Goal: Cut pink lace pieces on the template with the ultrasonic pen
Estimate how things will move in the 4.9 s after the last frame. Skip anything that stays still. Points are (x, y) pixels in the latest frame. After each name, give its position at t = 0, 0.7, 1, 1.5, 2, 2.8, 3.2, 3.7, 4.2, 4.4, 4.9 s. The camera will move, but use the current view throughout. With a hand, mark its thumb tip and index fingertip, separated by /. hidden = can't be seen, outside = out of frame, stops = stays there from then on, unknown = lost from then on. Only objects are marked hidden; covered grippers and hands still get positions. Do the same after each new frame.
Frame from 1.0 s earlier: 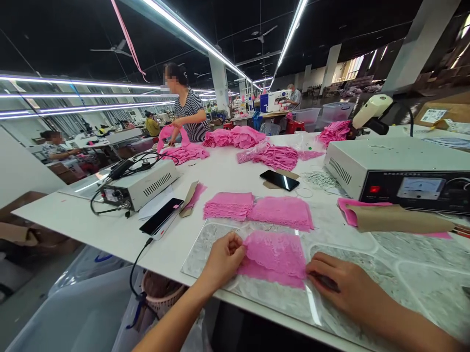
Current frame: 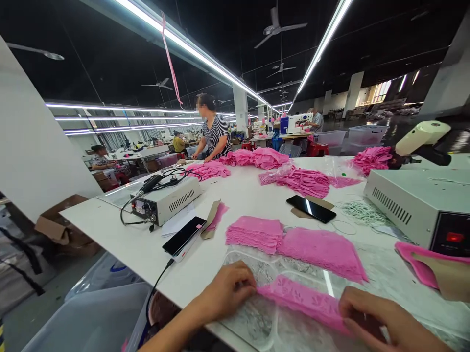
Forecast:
pink lace piece: (303, 302) (256, 228) hidden hidden hidden hidden hidden hidden hidden hidden hidden
pink lace piece: (303, 297) (257, 223) stops
pink lace piece: hidden hidden (315, 239) (311, 237) (299, 288) (307, 298) stops
left hand: (255, 286)/(258, 292) (242, 224)/(241, 220) (287, 255)/(286, 248) (294, 237)/(293, 232) (248, 281)/(253, 286) (287, 255)/(285, 246) (288, 254)/(286, 245) (289, 249)/(287, 241) (289, 247)/(287, 238) (291, 244)/(289, 235) (330, 249)/(315, 242)

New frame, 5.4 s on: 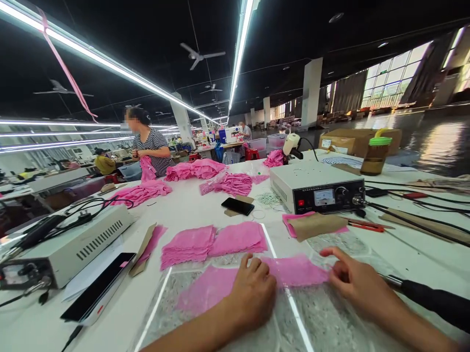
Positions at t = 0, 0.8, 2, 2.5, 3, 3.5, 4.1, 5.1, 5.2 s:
pink lace piece: (295, 271) (311, 317) stops
brown cardboard pattern piece: (317, 226) (316, 223) outside hidden hidden hidden hidden hidden hidden
plain pink fabric piece: hidden hidden hidden hidden (314, 223) (314, 220) (309, 222) (307, 283) (309, 284)
left hand: (270, 285)/(268, 285) (296, 229)/(294, 219) outside unknown
right hand: (330, 271)/(321, 257) (334, 240)/(324, 236) unknown

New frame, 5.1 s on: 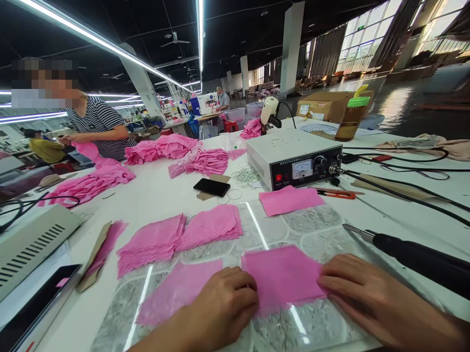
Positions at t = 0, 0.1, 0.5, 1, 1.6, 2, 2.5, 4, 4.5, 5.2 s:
plain pink fabric piece: hidden hidden hidden hidden hidden hidden hidden (174, 304) (185, 302) (173, 311)
left hand: (256, 302)/(262, 311) (254, 303)/(263, 313) (246, 301)/(259, 312) (251, 305)/(259, 317) (250, 302)/(258, 314) (250, 307)/(261, 315) (247, 305)/(256, 314) (202, 262)/(204, 257) (182, 282)/(183, 274) (154, 306)/(167, 285)
right hand: (331, 293)/(312, 288) (334, 296)/(313, 284) (338, 293)/(318, 284) (338, 293)/(322, 287) (336, 292)/(317, 281) (341, 291)/(321, 286) (339, 291)/(321, 285) (203, 265)/(192, 258) (236, 297)/(237, 310) (216, 310)/(220, 323)

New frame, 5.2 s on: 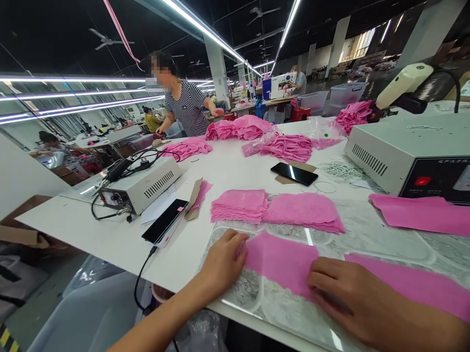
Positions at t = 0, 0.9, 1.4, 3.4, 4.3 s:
pink lace piece: (413, 289) (413, 289) (413, 289) (423, 307) (461, 308)
plain pink fabric piece: (413, 284) (413, 284) (413, 284) (425, 300) (464, 301)
plain pink fabric piece: (280, 261) (293, 247) stops
left hand: (242, 250)/(251, 239) (264, 266)/(278, 251) (369, 302)/(396, 292) (361, 337)/(367, 329) (360, 339)/(365, 331)
right hand: (312, 282)/(312, 296) (376, 249)/(350, 243) outside unknown

